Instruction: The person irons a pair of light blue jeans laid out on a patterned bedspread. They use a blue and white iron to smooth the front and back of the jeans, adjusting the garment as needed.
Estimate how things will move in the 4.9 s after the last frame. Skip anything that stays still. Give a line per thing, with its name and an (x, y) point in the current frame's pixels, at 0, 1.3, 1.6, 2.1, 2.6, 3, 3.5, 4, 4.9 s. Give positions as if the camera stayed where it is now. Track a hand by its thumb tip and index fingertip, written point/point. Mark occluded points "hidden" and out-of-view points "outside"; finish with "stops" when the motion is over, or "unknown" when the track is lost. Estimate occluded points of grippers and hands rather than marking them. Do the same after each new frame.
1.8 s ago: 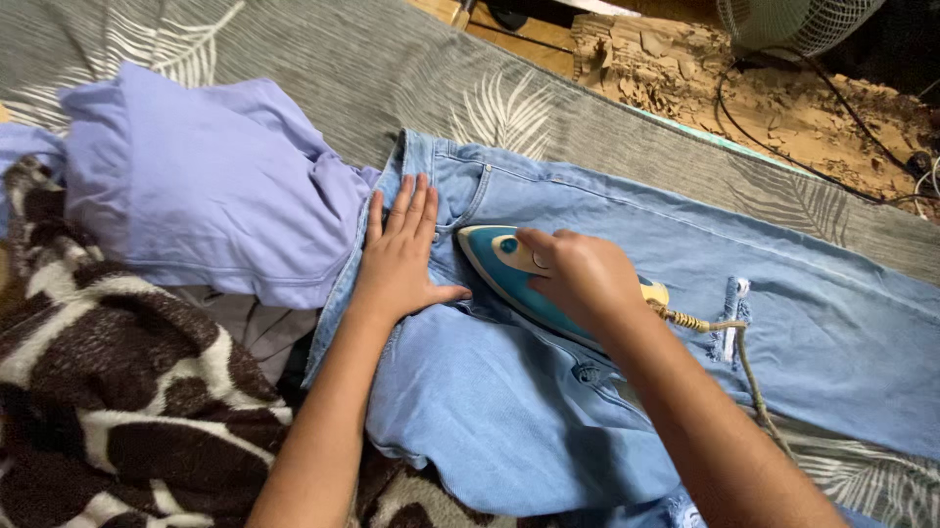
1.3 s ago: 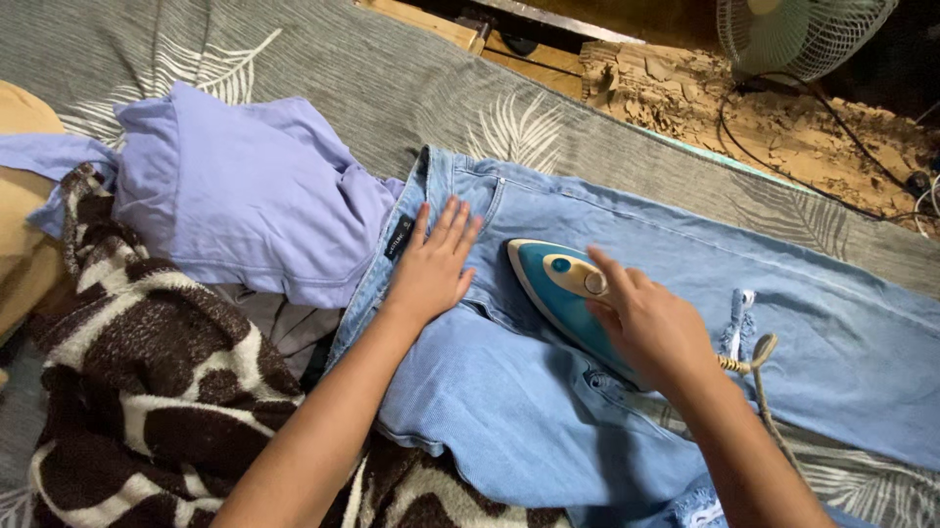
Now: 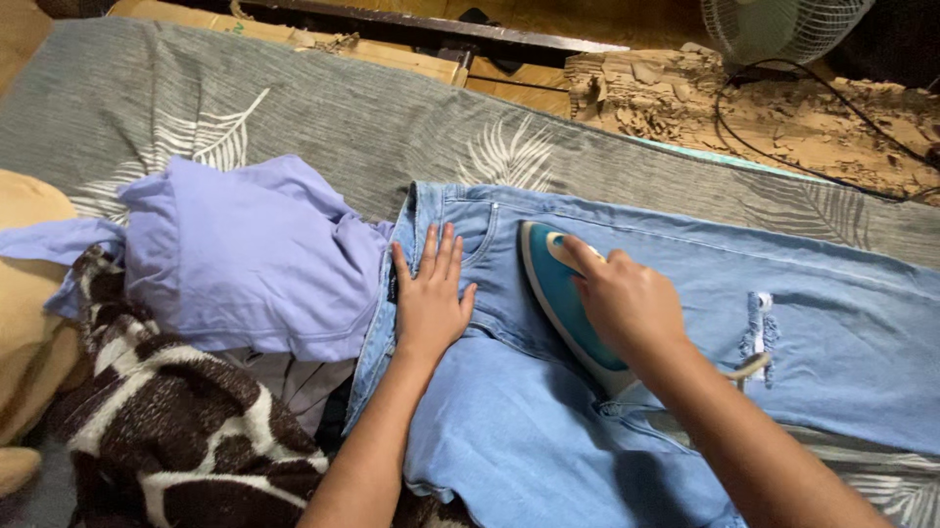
blue and white iron: (577, 305) (533, 280) (535, 285) (557, 284) (574, 295) (568, 270) (615, 309) (593, 252) (615, 243)
left hand: (474, 286)/(457, 236) (428, 237)/(420, 194) (434, 241)/(422, 195) (501, 270)/(485, 213) (502, 273)/(489, 216) (512, 285)/(503, 223) (510, 286)/(501, 225) (511, 285)/(504, 224) (560, 249)/(546, 197)
right hand: (573, 281)/(568, 241) (524, 269)/(509, 234) (536, 257)/(524, 225) (560, 254)/(559, 221) (576, 270)/(568, 230) (569, 242)/(568, 204) (618, 292)/(614, 252) (601, 220)/(599, 186) (614, 205)/(624, 176)

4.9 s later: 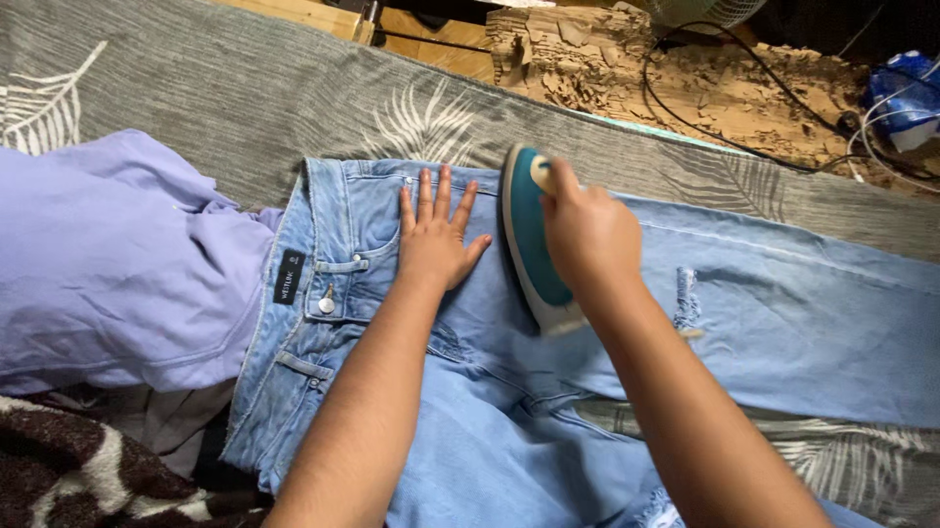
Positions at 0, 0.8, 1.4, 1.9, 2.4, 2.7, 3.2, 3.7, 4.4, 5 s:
blue and white iron: (543, 238) (580, 260) (614, 326) (604, 231) (641, 331) (628, 252) (640, 357) (642, 250) (648, 285) (637, 243)
left hand: (489, 238)/(473, 179) (507, 247)/(502, 187) (523, 256)/(504, 188) (524, 258)/(517, 193) (523, 259)/(522, 198) (523, 261)/(525, 201) (527, 268)/(526, 205) (577, 269)/(545, 209) (577, 269)/(548, 207) (478, 211)/(460, 159)
right hand: (542, 195)/(553, 161) (582, 219)/(594, 190) (617, 301)/(626, 261) (609, 187)/(623, 161) (649, 310)/(659, 265) (640, 217)/(657, 181) (650, 330)/(667, 288) (666, 217)/(682, 177) (665, 252)/(677, 218) (622, 237)/(655, 207)

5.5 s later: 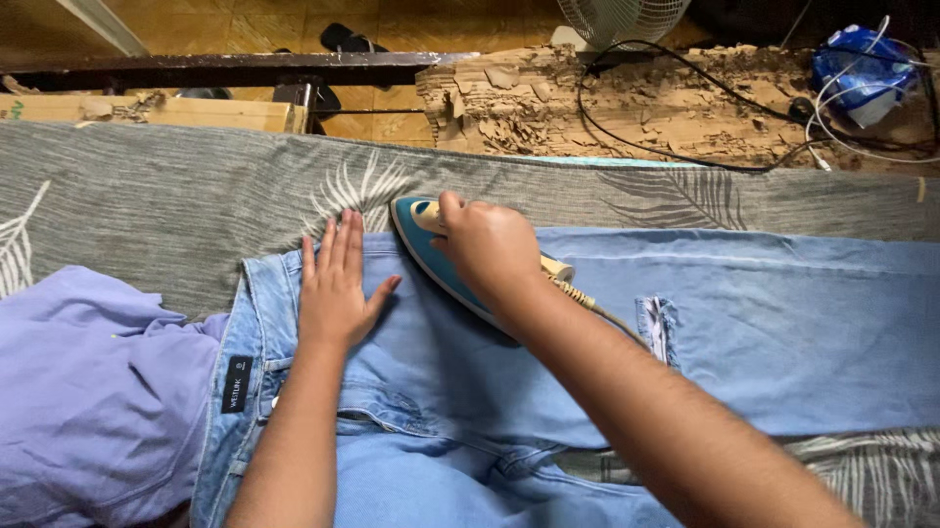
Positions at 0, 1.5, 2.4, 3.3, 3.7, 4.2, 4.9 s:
blue and white iron: (463, 264) (622, 380) (792, 412) outside outside (787, 411) (701, 310)
left hand: (400, 277)/(352, 215) (528, 322)/(495, 270) (579, 344)/(556, 281) (876, 489)/(895, 475) (826, 457)/(833, 440) (637, 366)/(639, 318) (636, 356)/(610, 299)
right hand: (434, 243)/(456, 216) (619, 349)/(618, 306) (797, 376)/(784, 332) outside outside (787, 387)/(797, 342) (708, 271)/(728, 242)

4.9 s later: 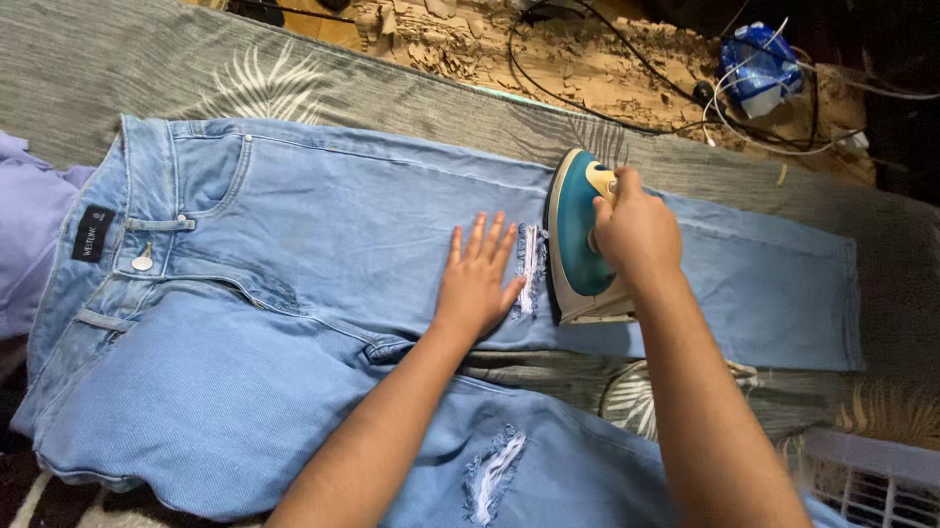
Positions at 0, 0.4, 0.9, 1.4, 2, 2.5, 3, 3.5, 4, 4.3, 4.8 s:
blue and white iron: (587, 238) (595, 326) (578, 235) (580, 274) (545, 209) (636, 332) (526, 342) (462, 306) (449, 297) (485, 334) (462, 284)
left hand: (528, 278)/(513, 221) (517, 269)/(503, 213) (516, 266)/(500, 210) (505, 252)/(489, 202) (487, 245)/(478, 202) (466, 307)/(463, 232) (383, 323)/(383, 231) (366, 330)/(340, 207) (362, 333)/(339, 209) (360, 330)/(343, 209) (397, 296)/(372, 213)
right hand: (598, 200)/(620, 178) (604, 303)/(623, 268) (589, 203)/(606, 180) (585, 265)/(583, 219) (549, 178)/(562, 146) (655, 344)/(656, 308) (514, 340)/(530, 301) (440, 296)/(465, 273) (433, 272)/(471, 264) (466, 314)/(502, 302) (454, 242)/(474, 227)

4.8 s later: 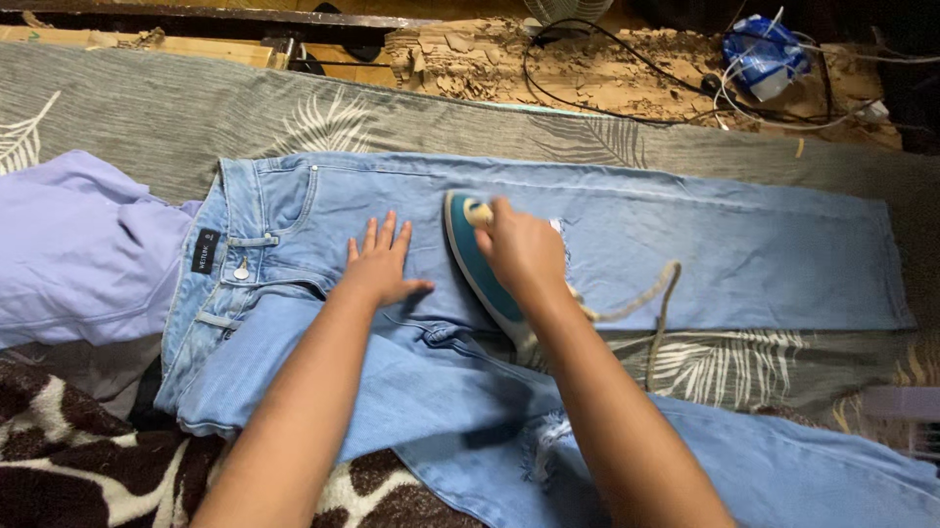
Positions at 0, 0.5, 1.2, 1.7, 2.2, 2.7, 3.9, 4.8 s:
blue and white iron: (489, 267) (553, 284) (730, 216) (734, 245) (623, 268) (701, 289) (615, 224) (644, 207)
light blue ripped jeans: (444, 305) (444, 305) (462, 305) (465, 300) (461, 292) (459, 282) stops
left hand: (433, 290)/(406, 220) (456, 264)/(425, 210) (385, 206)/(368, 185) (302, 201)/(264, 152) (282, 196)/(281, 155) (293, 171)/(284, 136) (556, 268)/(557, 228) (567, 244)/(567, 202)
right hand: (478, 230)/(494, 215) (554, 258)/(555, 225) (794, 227)/(819, 186) (784, 243)/(813, 207) (641, 256)/(651, 218) (715, 264)/(733, 231) (622, 203)/(628, 164) (653, 182)/(668, 144)

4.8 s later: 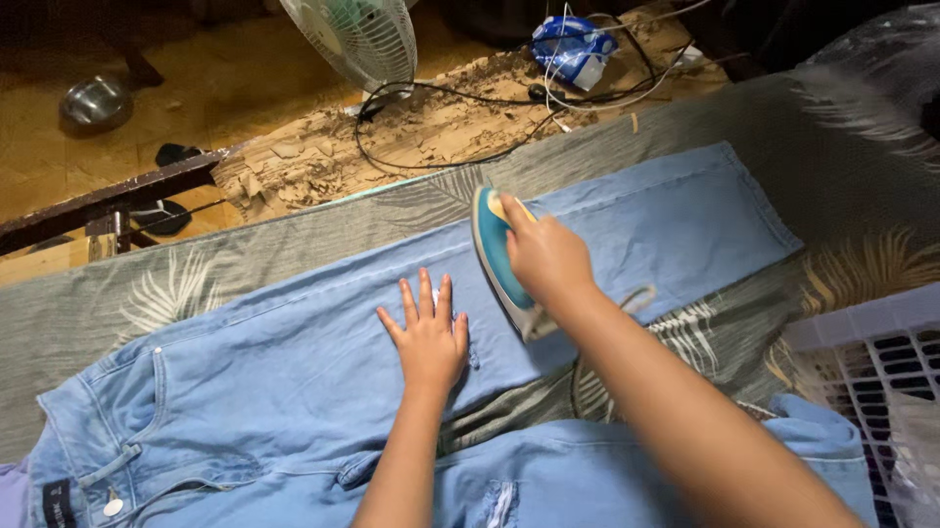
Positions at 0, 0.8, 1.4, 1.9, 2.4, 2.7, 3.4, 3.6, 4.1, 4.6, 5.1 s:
blue and white iron: (511, 261) (553, 246) (596, 301) (585, 264) (618, 275) (609, 220) (653, 208) (658, 205) (676, 255) (698, 218) (711, 246)
left hand: (464, 317)/(446, 276) (499, 299)/(465, 258) (495, 304)/(463, 263) (495, 303)/(463, 263) (555, 306)/(527, 260) (556, 307)/(530, 259) (558, 306)/(532, 260) (558, 306)/(532, 260) (567, 311)/(536, 260) stops
right hand: (509, 234)/(506, 194) (562, 227)/(560, 177) (608, 291)/(601, 242) (598, 252)/(592, 203) (632, 265)/(628, 217) (623, 202)/(622, 153) (667, 190)/(674, 143) (674, 186)/(682, 137) (692, 248)/(702, 203) (713, 204)/(728, 154) (728, 229)/(743, 181)

